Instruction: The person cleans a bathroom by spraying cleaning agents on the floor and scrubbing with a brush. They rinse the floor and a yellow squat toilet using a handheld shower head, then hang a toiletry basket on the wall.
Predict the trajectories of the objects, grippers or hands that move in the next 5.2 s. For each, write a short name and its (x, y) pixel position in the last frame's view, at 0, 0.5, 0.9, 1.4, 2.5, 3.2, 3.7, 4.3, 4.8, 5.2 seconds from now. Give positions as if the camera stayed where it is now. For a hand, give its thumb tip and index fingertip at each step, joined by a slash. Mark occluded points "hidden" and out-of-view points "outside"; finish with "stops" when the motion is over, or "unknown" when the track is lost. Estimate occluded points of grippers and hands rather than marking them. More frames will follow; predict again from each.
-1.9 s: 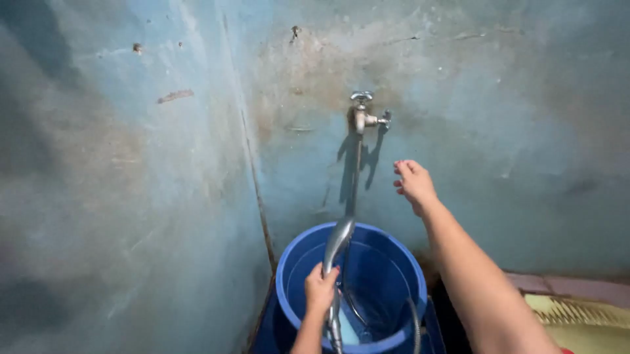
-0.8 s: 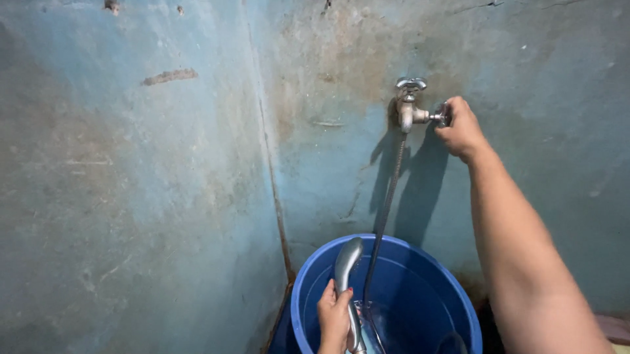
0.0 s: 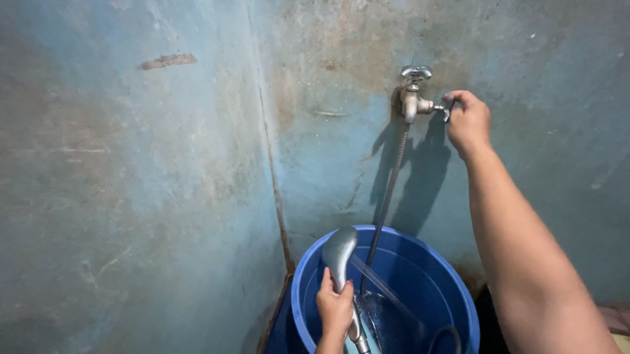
chrome handheld shower head: (339, 258) (342, 257) (343, 258) (345, 250) (351, 251) (350, 249) (347, 248) stops
right hand: (459, 113)/(444, 100) (455, 96)/(449, 93) (464, 99)/(466, 80) (456, 103)/(452, 94) (449, 115)/(441, 101) (446, 135)/(435, 123) (464, 133)/(448, 106) (449, 177)/(438, 159) (445, 158)/(449, 117) (450, 135)/(445, 102)

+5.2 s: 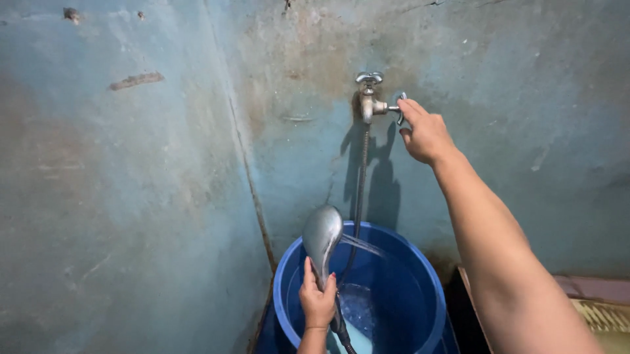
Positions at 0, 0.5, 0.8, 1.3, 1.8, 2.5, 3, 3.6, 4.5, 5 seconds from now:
chrome handheld shower head: (321, 240) (316, 241) (334, 244) (485, 348) outside outside outside outside outside outside
left hand: (332, 276)/(307, 258) (329, 276)/(304, 259) (339, 284)/(315, 263) outside/(433, 349) outside outside outside outside outside outside
right hand: (406, 131)/(399, 102) (398, 188)/(398, 142) (441, 328)/(445, 300) outside outside outside outside outside outside outside

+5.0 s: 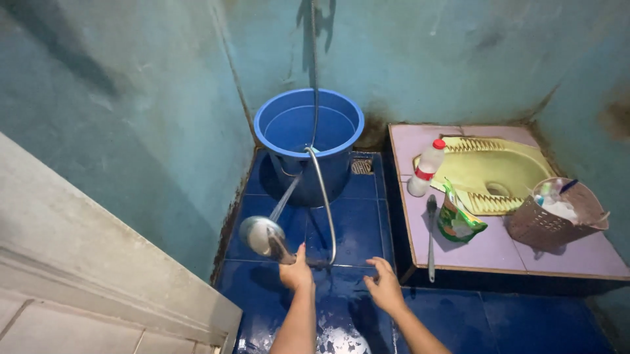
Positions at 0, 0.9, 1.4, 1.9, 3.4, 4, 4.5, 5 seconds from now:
chrome handheld shower head: (268, 241) (375, 294) (359, 287) (376, 282) (458, 293) (402, 273) (338, 245) (305, 247)
left hand: (302, 244)/(297, 257) (345, 301)/(354, 296) (329, 290)/(341, 283) (348, 275)/(357, 267) (426, 286)/(438, 272) (382, 259)/(385, 252) (317, 248)/(315, 238) (284, 251)/(282, 249)
right hand: (366, 278)/(366, 263) (386, 300)/(401, 290) (375, 306)/(384, 295) (379, 301)/(404, 290) outside/(554, 352) (546, 333)/(525, 330) (486, 291)/(476, 298) (409, 209)/(425, 203)

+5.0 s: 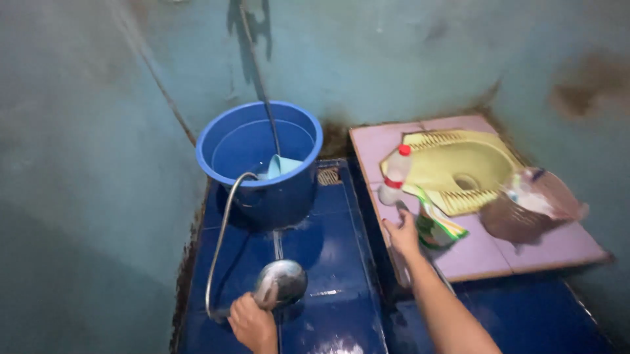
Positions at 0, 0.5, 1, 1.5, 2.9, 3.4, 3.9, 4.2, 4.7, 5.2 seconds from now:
chrome handheld shower head: (278, 287) (267, 271) (276, 292) (262, 310) (381, 272) (411, 266) (426, 290) (422, 308) (300, 314) (256, 332)
plastic bottle with red cap: (395, 176) (387, 176) (382, 320) (408, 315) outside outside outside outside outside (439, 329)
left hand: (254, 298)/(251, 295) (270, 271)/(245, 281) (254, 306)/(248, 300) (234, 324)/(232, 320) (358, 292)/(352, 279) (385, 290)/(384, 268) (389, 304)/(396, 291) (392, 311)/(395, 298) (275, 308)/(275, 312) (220, 338)/(225, 343)
right hand: (384, 220)/(399, 210) (377, 179)/(396, 173) (367, 315)/(371, 320) (391, 307)/(395, 304) outside/(569, 348) (612, 346)/(624, 342) outside outside outside/(499, 341) (430, 334)/(425, 311)

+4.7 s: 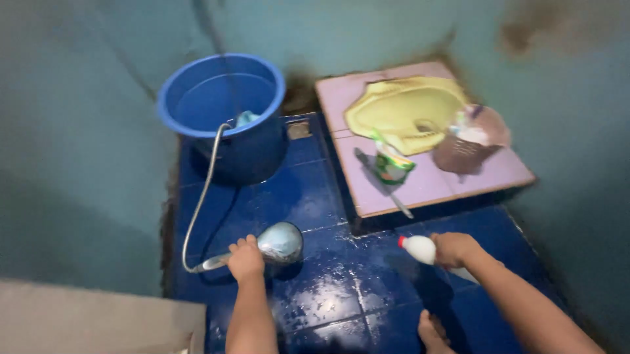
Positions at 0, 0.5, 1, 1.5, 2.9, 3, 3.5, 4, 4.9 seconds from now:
chrome handheld shower head: (274, 246) (234, 261) (225, 237) (267, 215) (254, 185) (245, 180) (242, 182) (248, 182) (243, 185)
plastic bottle with red cap: (445, 257) (384, 240) (373, 202) (528, 146) (521, 273) stops
green dish soap pouch: (391, 162) (391, 162) (391, 162) (391, 162) (391, 162) (391, 162) (395, 149) (372, 201) (386, 238)
left hand: (250, 243)/(250, 246) (202, 268)/(207, 271) (207, 258)/(206, 258) (255, 244)/(248, 227) (255, 208)/(243, 209) (246, 204)/(232, 204) (245, 205)/(230, 204) (247, 207)/(232, 206) (244, 210)/(229, 210)
right hand: (434, 259)/(437, 249) (379, 246)/(376, 230) (362, 203)/(372, 185) (520, 133)/(579, 138) (437, 189)/(466, 186) (401, 175)/(427, 160) (415, 143)/(421, 154) (380, 189)/(390, 194) (384, 233)/(383, 231)

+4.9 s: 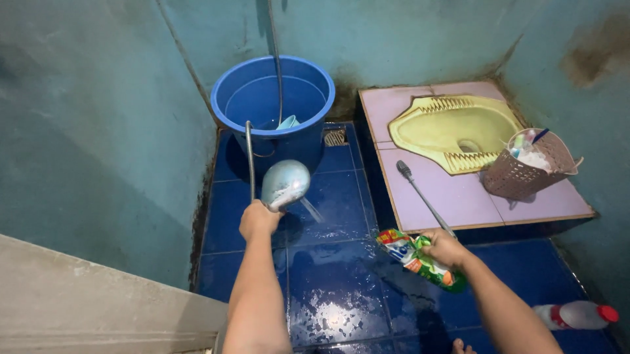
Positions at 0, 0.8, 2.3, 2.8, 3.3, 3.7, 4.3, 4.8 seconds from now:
chrome handheld shower head: (282, 187) (281, 187) (254, 187) (267, 184) (255, 190) (241, 192) (252, 185) (281, 169)
green dish soap pouch: (421, 259) (441, 225) (542, 246) stops
gray long-handled scrub brush: (424, 199) (424, 199) (424, 199) (425, 178) (373, 298) (356, 297) (381, 265) (370, 227)
left hand: (280, 212)/(265, 210) (282, 212)/(264, 211) (270, 208)/(254, 217) (275, 205)/(255, 209) (262, 213)/(240, 216) (250, 217)/(231, 221) (253, 216)/(243, 211) (275, 199)/(265, 192)
right hand: (419, 253)/(418, 251) (465, 228)/(466, 228) (543, 265)/(565, 268) (438, 212)/(435, 204) (393, 325)/(371, 300) (388, 316)/(367, 298) (389, 296)/(383, 282) (373, 259)/(373, 249)

